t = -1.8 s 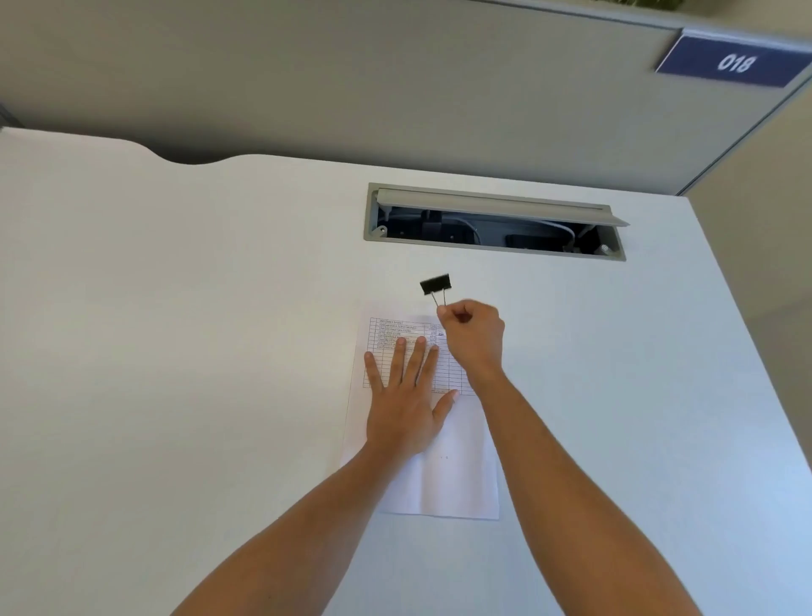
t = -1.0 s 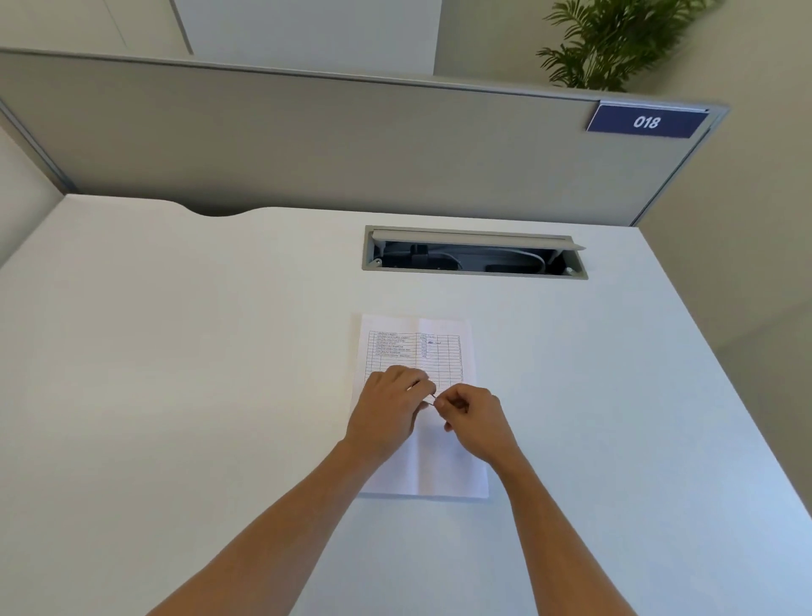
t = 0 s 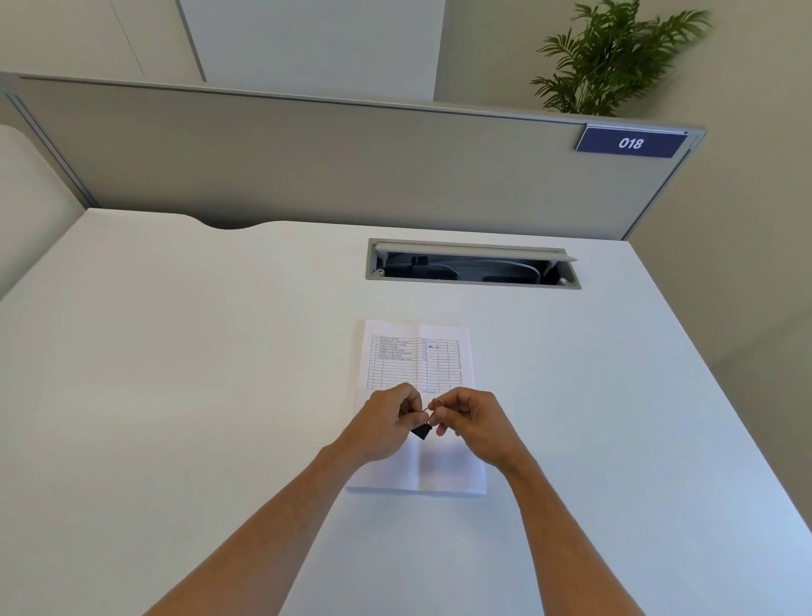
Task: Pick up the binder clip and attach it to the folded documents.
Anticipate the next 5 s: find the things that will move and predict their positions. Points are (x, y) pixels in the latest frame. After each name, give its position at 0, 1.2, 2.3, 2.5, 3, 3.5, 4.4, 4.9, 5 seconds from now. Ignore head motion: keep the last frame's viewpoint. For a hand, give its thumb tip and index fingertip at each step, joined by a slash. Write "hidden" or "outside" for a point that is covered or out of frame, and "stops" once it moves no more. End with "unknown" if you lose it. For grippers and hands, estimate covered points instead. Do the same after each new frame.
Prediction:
black binder clip: (421, 428) (429, 418) (422, 414) (418, 418) (419, 420) (420, 408) (440, 381) stops
left hand: (423, 414)/(415, 416) (404, 418)/(418, 424) (414, 413)/(424, 402) (406, 414)/(418, 404) (408, 415)/(421, 406) (406, 401)/(421, 392) (395, 406)/(374, 375) (383, 375)/(349, 365) (383, 373)/(352, 371)
right hand: (436, 411)/(433, 412) (440, 400)/(438, 408) (432, 402)/(431, 410) (426, 403)/(436, 414) (427, 409)/(419, 407) (431, 398)/(425, 401) (450, 389)/(460, 377) stops

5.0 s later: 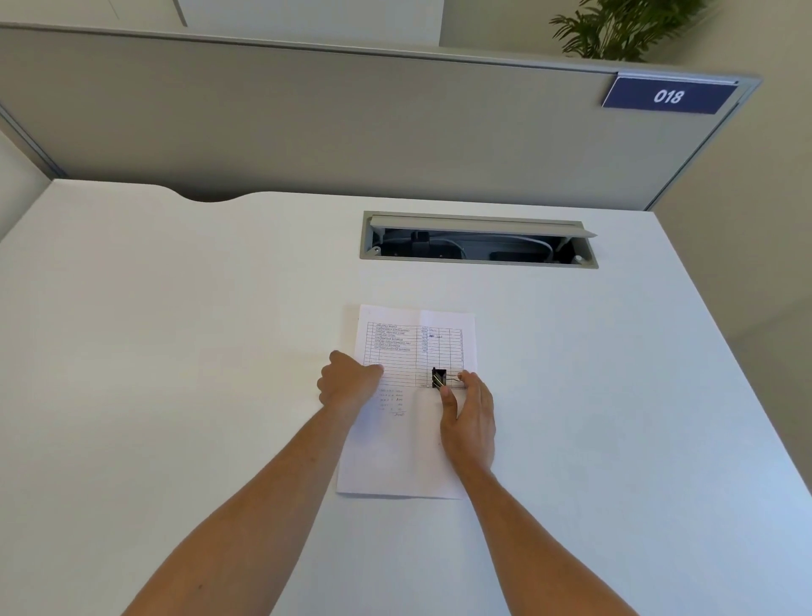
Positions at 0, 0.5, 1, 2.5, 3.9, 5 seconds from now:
black binder clip: (439, 377) (438, 377) (438, 378) (473, 336) (478, 251) (331, 268)
stack of creased printed documents: (412, 399) (413, 397) (413, 396) (422, 343) (408, 358) (405, 364)
left hand: (377, 368)/(344, 365) (385, 361)/(350, 358) (384, 368)/(351, 354) (374, 322)/(372, 296) (378, 299)/(367, 289) (373, 296)/(373, 286)
right hand: (448, 387)/(461, 373) (448, 387)/(462, 374) (446, 388)/(462, 374) (490, 344)/(480, 329) (496, 275)/(520, 230) (344, 244)/(343, 235)

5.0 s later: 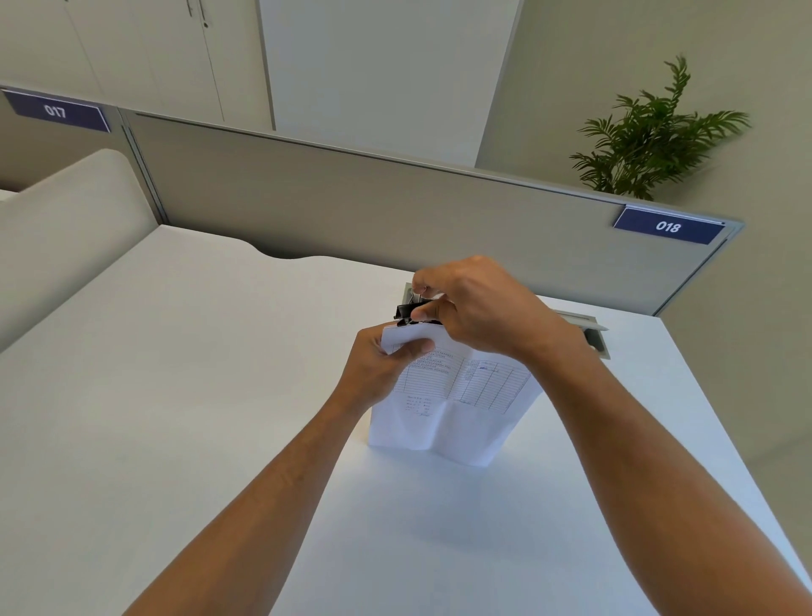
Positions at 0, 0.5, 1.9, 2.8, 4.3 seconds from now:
black binder clip: (410, 312) (403, 331) (392, 319) (336, 262) (339, 249)
stack of creased printed documents: (452, 396) (452, 398) (446, 400) (361, 344) (357, 304)
left hand: (430, 341)/(432, 333) (429, 341)/(431, 340) (415, 363)/(416, 346) (337, 336)/(318, 313) (337, 310)/(328, 300)
right hand: (424, 296)/(422, 291) (408, 307)/(404, 301) (487, 408)/(490, 384) (403, 334)/(407, 322) (377, 314)/(386, 307)

